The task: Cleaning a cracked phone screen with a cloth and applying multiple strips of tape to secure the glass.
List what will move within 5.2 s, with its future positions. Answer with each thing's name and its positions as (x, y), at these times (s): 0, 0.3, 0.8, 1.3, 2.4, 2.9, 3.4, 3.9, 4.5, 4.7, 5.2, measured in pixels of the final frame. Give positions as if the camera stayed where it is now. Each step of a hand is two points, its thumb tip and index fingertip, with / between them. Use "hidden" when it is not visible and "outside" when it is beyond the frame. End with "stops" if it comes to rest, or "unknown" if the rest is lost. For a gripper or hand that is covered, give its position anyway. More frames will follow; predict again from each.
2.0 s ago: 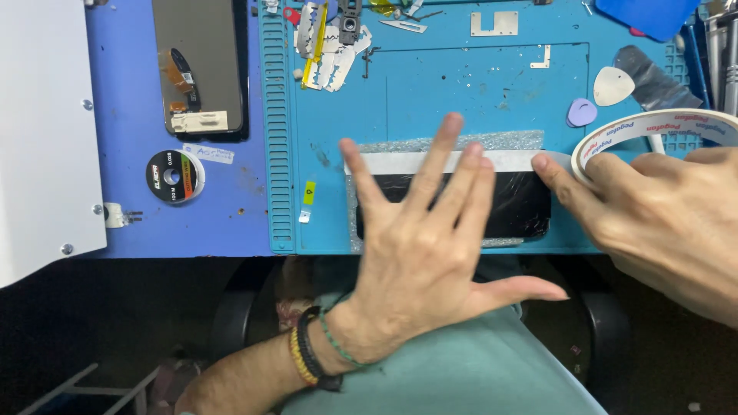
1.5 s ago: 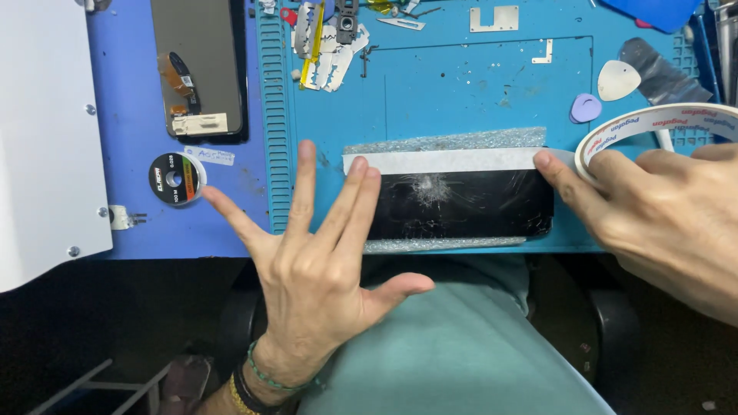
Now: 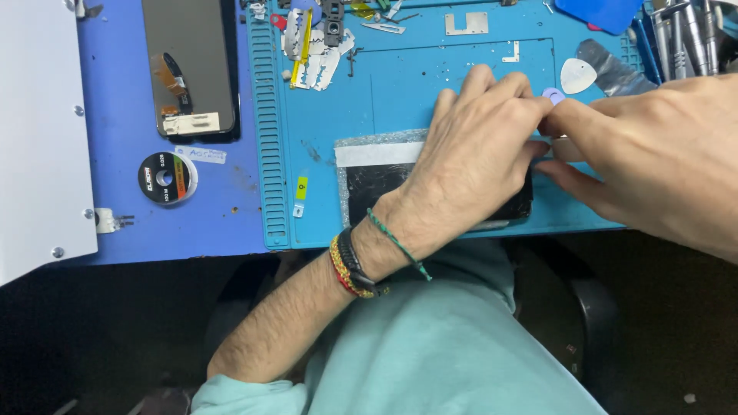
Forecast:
roll of white tape: (570, 148) (576, 139) (590, 135) (608, 131) (667, 192) (599, 215) (596, 223) (717, 188) (686, 198) (633, 220) (594, 225)
cracked black phone screen: (398, 191) (398, 191) (398, 191) (398, 191) (438, 186) (434, 196) (426, 179) (469, 187) (436, 188) (437, 182) (452, 190)
left hand: (535, 142)/(535, 127) (531, 144)/(543, 125) (536, 146)/(548, 114) (535, 141)/(560, 94) (538, 145)/(576, 48) (541, 176)/(591, 81) (532, 176)/(617, 76) (498, 198)/(499, 77) (430, 231)/(393, 135) (448, 252)/(420, 127) (506, 277)/(491, 141)
right hand: (548, 155)/(576, 124) (574, 145)/(576, 120) (566, 146)/(606, 152) (566, 147)/(595, 150) (589, 216)/(582, 212) (543, 235)/(565, 219) (530, 245)/(544, 230) (649, 191)/(635, 186) (621, 219)/(624, 184) (593, 238)/(617, 179) (533, 254)/(545, 207)

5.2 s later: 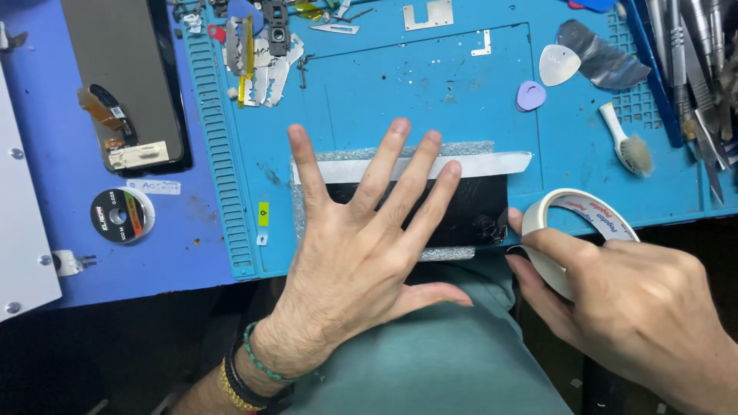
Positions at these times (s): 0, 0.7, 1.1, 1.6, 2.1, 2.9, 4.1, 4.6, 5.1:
roll of white tape: (579, 240) (574, 236) (608, 236) (654, 206) (498, 279) (522, 229) (615, 160) stops
cracked black phone screen: (421, 213) (406, 213) (397, 210) stops
left hand: (481, 306)/(455, 161) (514, 298)/(507, 148) (407, 253)/(373, 126) (393, 251)/(317, 133) (420, 327)/(393, 279) (295, 235)/(294, 249) (272, 200)/(267, 219) stops
right hand: (515, 270)/(526, 221) (508, 273)/(523, 230) (552, 259)/(583, 219) (589, 230)/(625, 180) (461, 315)/(459, 268) (491, 297)/(441, 251) (606, 201)/(545, 162) stops

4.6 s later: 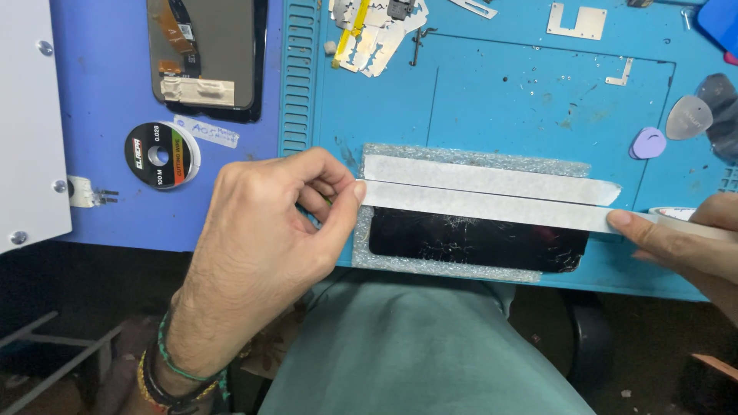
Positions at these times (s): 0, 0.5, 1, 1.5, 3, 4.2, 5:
left hand: (356, 187)/(347, 205) (356, 187)/(347, 205) (357, 187)/(347, 205) (356, 187)/(347, 204) (358, 186)/(346, 204) (364, 167)/(339, 189) (530, 316)/(515, 199)
right hand: (658, 262)/(619, 206) (663, 258)/(618, 206) (660, 256)/(616, 205) (659, 255)/(616, 203) (649, 252)/(612, 206) (610, 234)/(607, 203) (598, 239)/(602, 202)

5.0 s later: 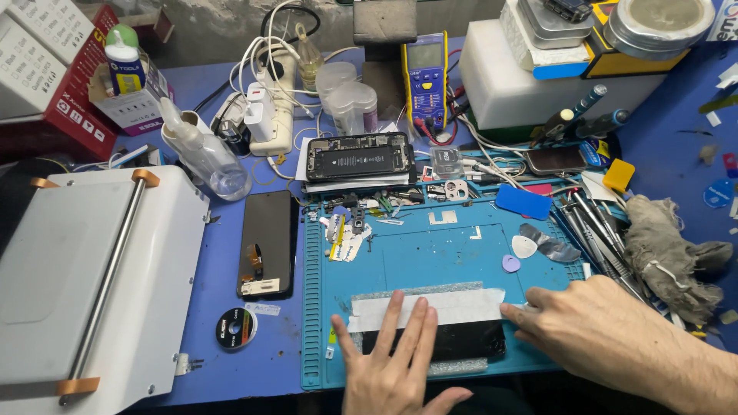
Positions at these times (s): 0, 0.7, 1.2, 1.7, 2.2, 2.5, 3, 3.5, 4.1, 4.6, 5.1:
roll of white tape: hidden hidden hidden (552, 299) (556, 299) (553, 300) (558, 298) hidden hidden (578, 305) (579, 311)
left hand: (476, 392)/(433, 310) (490, 390)/(434, 313) (484, 389)/(434, 312) (557, 405)/(494, 313) (440, 388)/(387, 324) (534, 395)/(476, 310) (447, 389)/(399, 320) (459, 312)/(462, 298) (509, 311)/(499, 306) (505, 307)/(498, 309) (492, 312)/(507, 311)
right hand: (518, 335)/(512, 310) (517, 341)/(509, 309) (524, 341)/(511, 313) (533, 339)/(519, 318) (530, 341)/(515, 313) (536, 342)/(516, 316) (527, 344)/(514, 313) (524, 324)/(551, 317) (524, 320)/(543, 318) (545, 329)/(539, 324) (546, 324)/(526, 328)

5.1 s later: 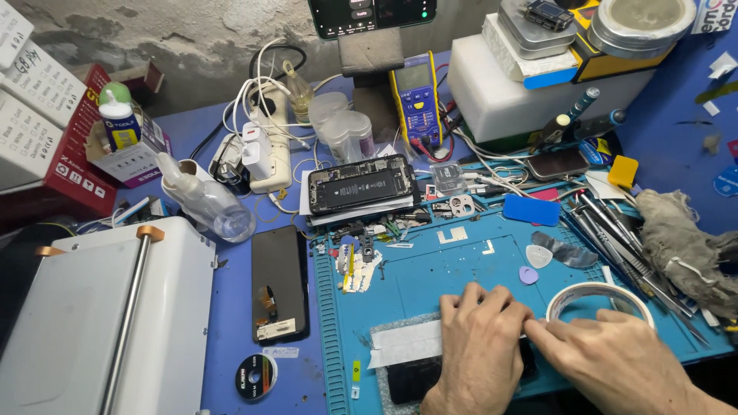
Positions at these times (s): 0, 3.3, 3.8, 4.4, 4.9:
roll of white tape: (600, 314) (667, 280) stops
left hand: (513, 324)/(527, 321) (482, 347)/(476, 328) (480, 347)/(477, 333) (477, 344)/(476, 333) (422, 384)/(407, 346)
right hand: (569, 330)/(549, 335) (514, 350)/(492, 316) (532, 340)/(513, 308) (516, 357)/(493, 321) (504, 363)/(496, 320)

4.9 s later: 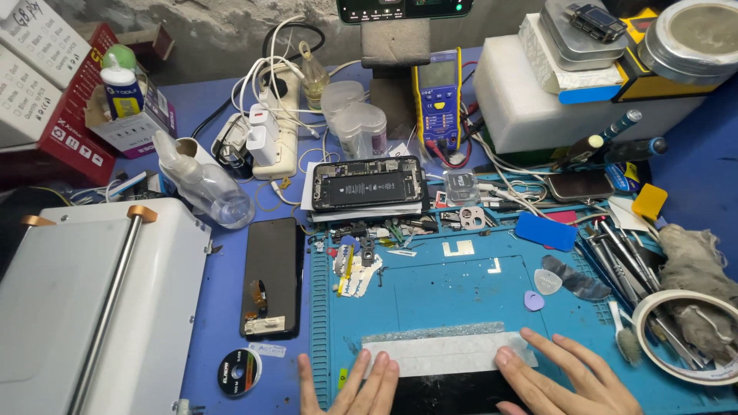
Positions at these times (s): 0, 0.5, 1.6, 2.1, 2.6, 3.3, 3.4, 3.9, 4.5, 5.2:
roll of white tape: (690, 335) (690, 335) (625, 329) (514, 338) (518, 366) (526, 380) (522, 382) (542, 374) (574, 374) (577, 376)
left hand: (410, 406)/(399, 365) outside/(376, 357) (505, 377)/(501, 326) (496, 380)/(477, 325) (487, 372)/(474, 373) (473, 377)/(471, 376) (467, 374)/(466, 374) (443, 375)/(444, 375) (406, 379)/(405, 362) (389, 371)/(381, 369)
right hand: (499, 398)/(497, 352) (534, 384)/(534, 343) (613, 372)/(624, 354) (508, 385)/(506, 373) outside/(508, 399) outside/(511, 413) outside/(508, 413) outside/(489, 393) (556, 409)/(510, 388) outside/(525, 386)

